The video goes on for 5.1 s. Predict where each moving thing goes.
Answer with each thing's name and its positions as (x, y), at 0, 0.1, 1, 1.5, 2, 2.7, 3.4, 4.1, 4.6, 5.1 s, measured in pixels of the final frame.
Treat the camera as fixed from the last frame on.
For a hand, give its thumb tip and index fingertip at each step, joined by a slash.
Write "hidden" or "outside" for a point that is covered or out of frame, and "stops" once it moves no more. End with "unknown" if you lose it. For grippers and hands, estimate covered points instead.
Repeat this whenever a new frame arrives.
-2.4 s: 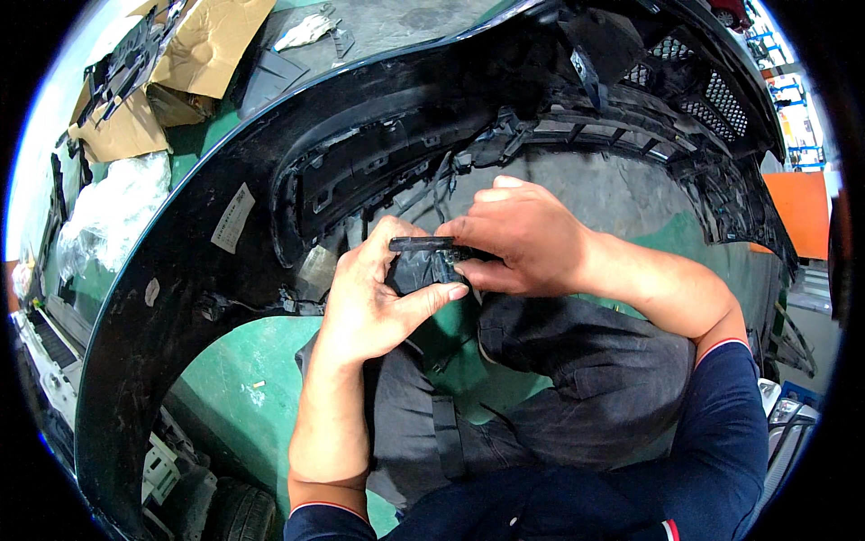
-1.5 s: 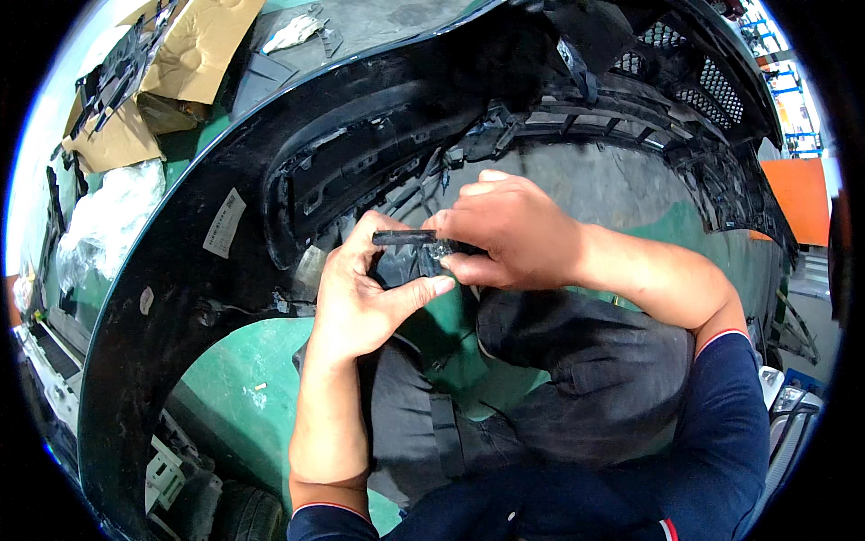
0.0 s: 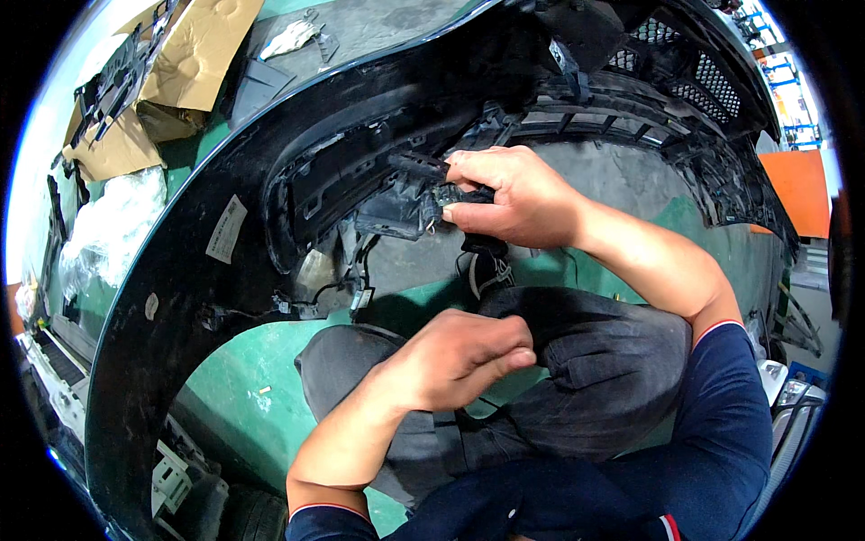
black plastic bracket: (424, 200) (425, 200) (392, 219) (409, 192) (414, 160) (431, 160) (416, 239) (417, 252) (419, 257) (412, 259)
left hand: (524, 352)/(509, 349) (522, 341)/(499, 341) (512, 299)/(498, 310) (483, 293)/(449, 271) (491, 245)/(493, 263) (269, 204)/(284, 212) (411, 246)/(405, 227) (437, 279)/(406, 236) (443, 280)/(407, 239) (440, 281)/(405, 255)
right hand: (451, 216)/(450, 183) (452, 216)/(450, 182) (425, 230)/(406, 194) (433, 209)/(432, 169) (432, 179)/(442, 153) (451, 183)/(457, 157) (443, 256)/(433, 224) (441, 262)/(434, 231) (443, 267)/(437, 234) (438, 268)/(423, 237)

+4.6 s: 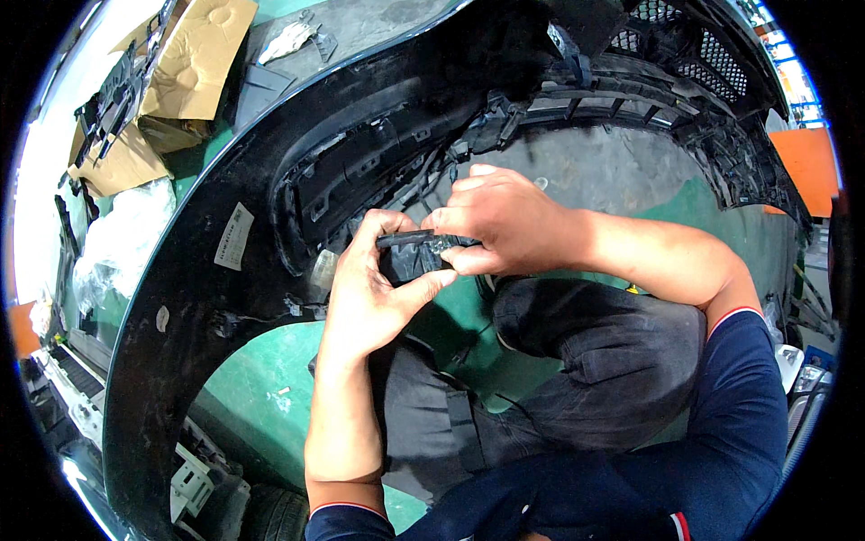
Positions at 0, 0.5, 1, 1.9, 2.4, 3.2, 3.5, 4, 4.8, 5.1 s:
black plastic bracket: (427, 254) (420, 258) (417, 258) (422, 259) (422, 258) (421, 259) (426, 250) (395, 226) (373, 251) (390, 268)
left hand: (452, 277)/(414, 237) (449, 279)/(412, 254) (447, 279)/(408, 257) (453, 284)/(411, 258) (458, 285)/(414, 259) (452, 279)/(418, 256) (457, 277)/(419, 256) (428, 248)/(386, 239) (414, 269)/(369, 270) (424, 276)/(375, 267)
right hand: (452, 264)/(444, 230) (447, 265)/(431, 234) (446, 265)/(429, 235) (445, 272)/(437, 235) (448, 267)/(438, 237) (446, 269)/(437, 234) (459, 263)/(437, 230) (426, 238)/(414, 210) (413, 261)/(386, 236) (425, 263)/(391, 240)

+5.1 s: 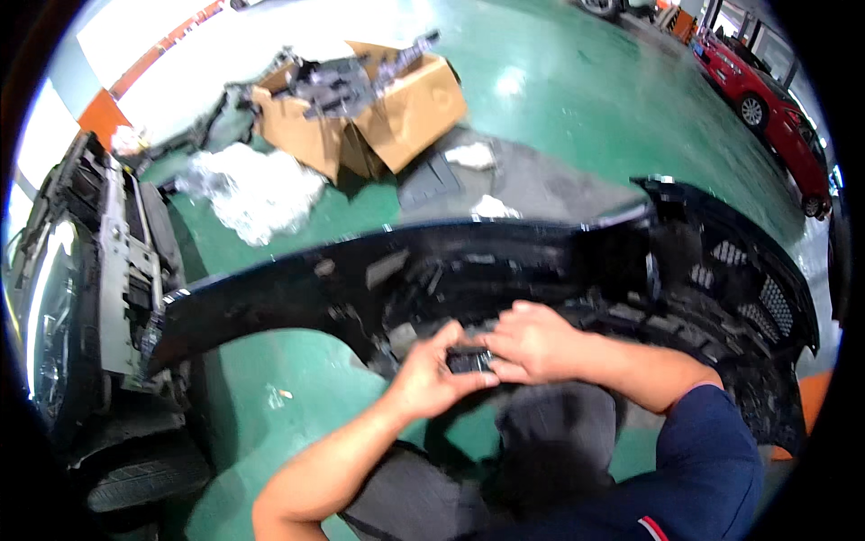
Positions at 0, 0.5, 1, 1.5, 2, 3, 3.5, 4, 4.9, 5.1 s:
black plastic bracket: (473, 360) (471, 371) (472, 374) (472, 373) (470, 375) (469, 376) (469, 377) (468, 374) (487, 357) (487, 357)
left hand: (493, 376)/(467, 352) (482, 391)/(469, 360) (486, 401)/(464, 362) (480, 384)/(466, 369) (479, 385)/(462, 374) (484, 386)/(465, 374) (486, 389)/(465, 376) (493, 380)/(471, 377) (509, 367)/(495, 376) (510, 367)/(493, 377)
right hand: (495, 371)/(484, 344) (498, 375)/(483, 350) (497, 377)/(486, 356) (495, 379)/(481, 355) (498, 383)/(498, 364) (500, 389)/(500, 368) (499, 387)/(498, 368) (500, 385)/(492, 364) (513, 363)/(496, 349) (512, 362)/(496, 349)

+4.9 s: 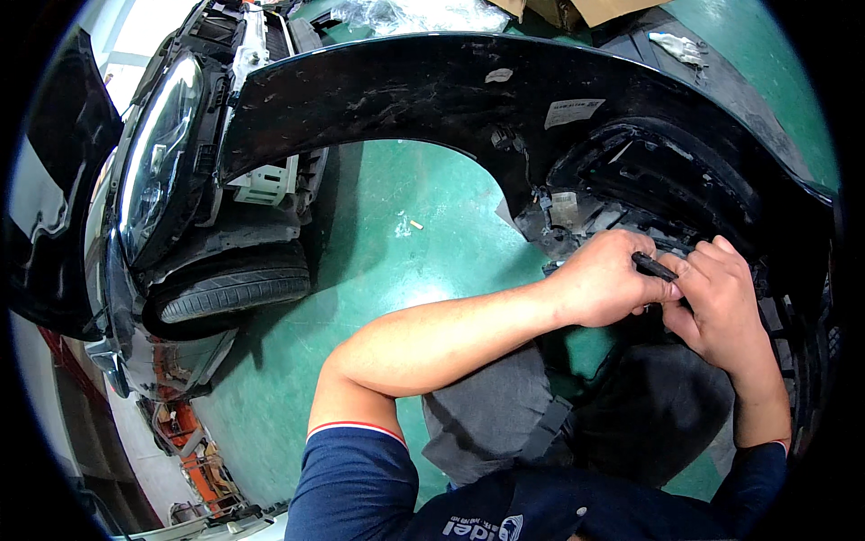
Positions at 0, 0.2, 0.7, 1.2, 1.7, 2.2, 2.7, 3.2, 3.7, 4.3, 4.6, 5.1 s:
black plastic bracket: (657, 268) (658, 268) (659, 270) (640, 273) (636, 286) stops
left hand: (673, 294)/(654, 295) (674, 295)/(652, 295) (674, 298)/(653, 297) (661, 296)/(656, 287) (653, 318)/(646, 290) (643, 336)/(642, 284) (644, 327)/(650, 264) stops
right hand: (678, 291)/(672, 264) (678, 290)/(672, 264) (677, 294)/(672, 265) (659, 309)/(663, 276) stops

